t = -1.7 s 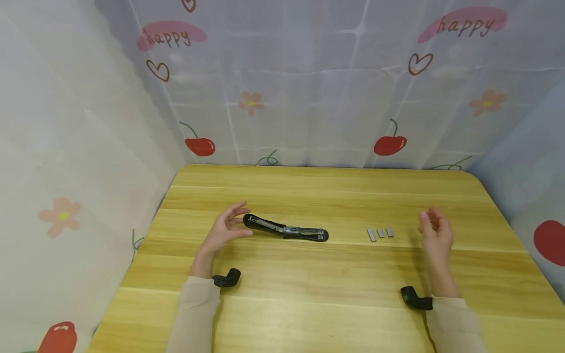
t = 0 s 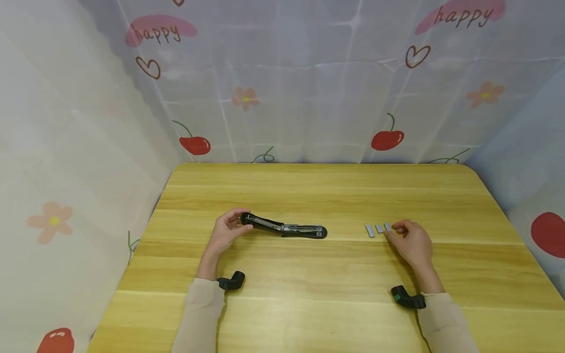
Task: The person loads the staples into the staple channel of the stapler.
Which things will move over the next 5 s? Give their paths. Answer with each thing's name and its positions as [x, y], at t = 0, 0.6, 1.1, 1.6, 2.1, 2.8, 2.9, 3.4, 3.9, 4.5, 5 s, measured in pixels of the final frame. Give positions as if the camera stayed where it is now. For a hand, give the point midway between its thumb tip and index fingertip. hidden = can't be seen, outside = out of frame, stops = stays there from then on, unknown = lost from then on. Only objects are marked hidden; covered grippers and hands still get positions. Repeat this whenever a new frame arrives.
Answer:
short silver staple strip: [388, 227] [389, 226] [393, 222] [389, 218] [369, 210] [332, 211] [326, 211] [310, 216] [303, 222] [299, 226] [297, 228]
right hand: [393, 230] [395, 229] [400, 224] [395, 219] [375, 213] [338, 212] [333, 213] [315, 217] [308, 223] [304, 227] [302, 228]

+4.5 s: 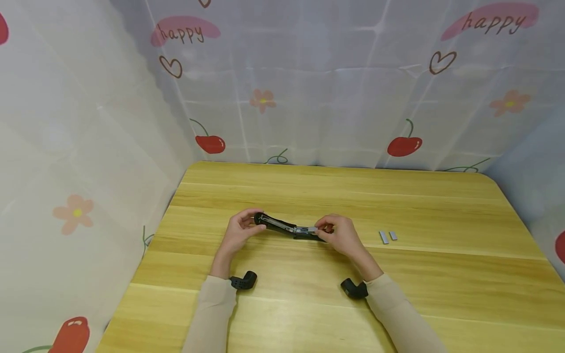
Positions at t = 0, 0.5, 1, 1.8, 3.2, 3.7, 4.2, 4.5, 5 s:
right hand: [317, 230] [316, 231] [313, 232] [311, 231] [388, 212] [407, 219] [403, 230] [400, 234] [397, 237]

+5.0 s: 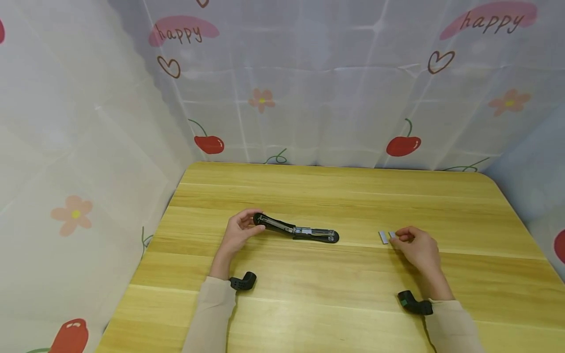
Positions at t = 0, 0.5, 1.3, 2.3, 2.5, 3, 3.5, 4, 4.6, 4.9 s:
short silver staple strip: [392, 234] [392, 234] [395, 233] [395, 226] [391, 223] [380, 220] [363, 219] [346, 221] [327, 226] [323, 228]
right hand: [397, 237] [398, 238] [401, 235] [400, 227] [397, 226] [384, 222] [368, 220] [352, 222] [332, 227] [327, 229]

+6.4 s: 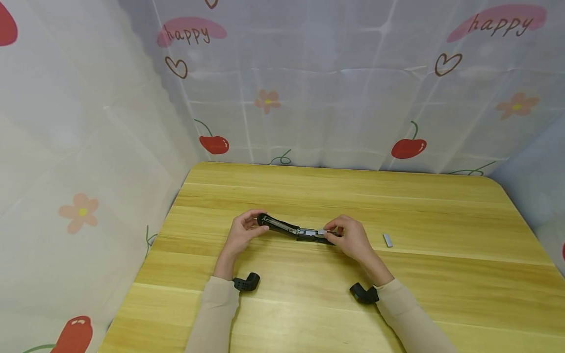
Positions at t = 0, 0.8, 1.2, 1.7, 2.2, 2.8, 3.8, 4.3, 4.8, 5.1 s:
right hand: [326, 233] [326, 234] [324, 234] [323, 234] [322, 234] [343, 226] [395, 229] [392, 236] [391, 242] [391, 243]

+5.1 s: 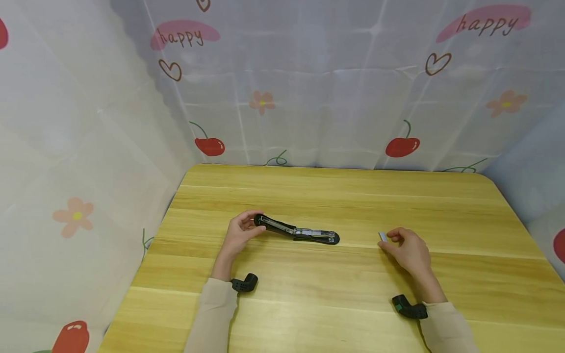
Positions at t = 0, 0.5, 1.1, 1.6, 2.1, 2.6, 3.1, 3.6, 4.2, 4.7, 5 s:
longer silver staple strip: [383, 237] [383, 236] [383, 236] [385, 234] [386, 230] [384, 226] [374, 222] [360, 222] [343, 224] [331, 228] [330, 230]
right hand: [386, 240] [388, 241] [390, 241] [391, 238] [391, 233] [388, 228] [379, 225] [365, 223] [348, 225] [334, 230] [333, 231]

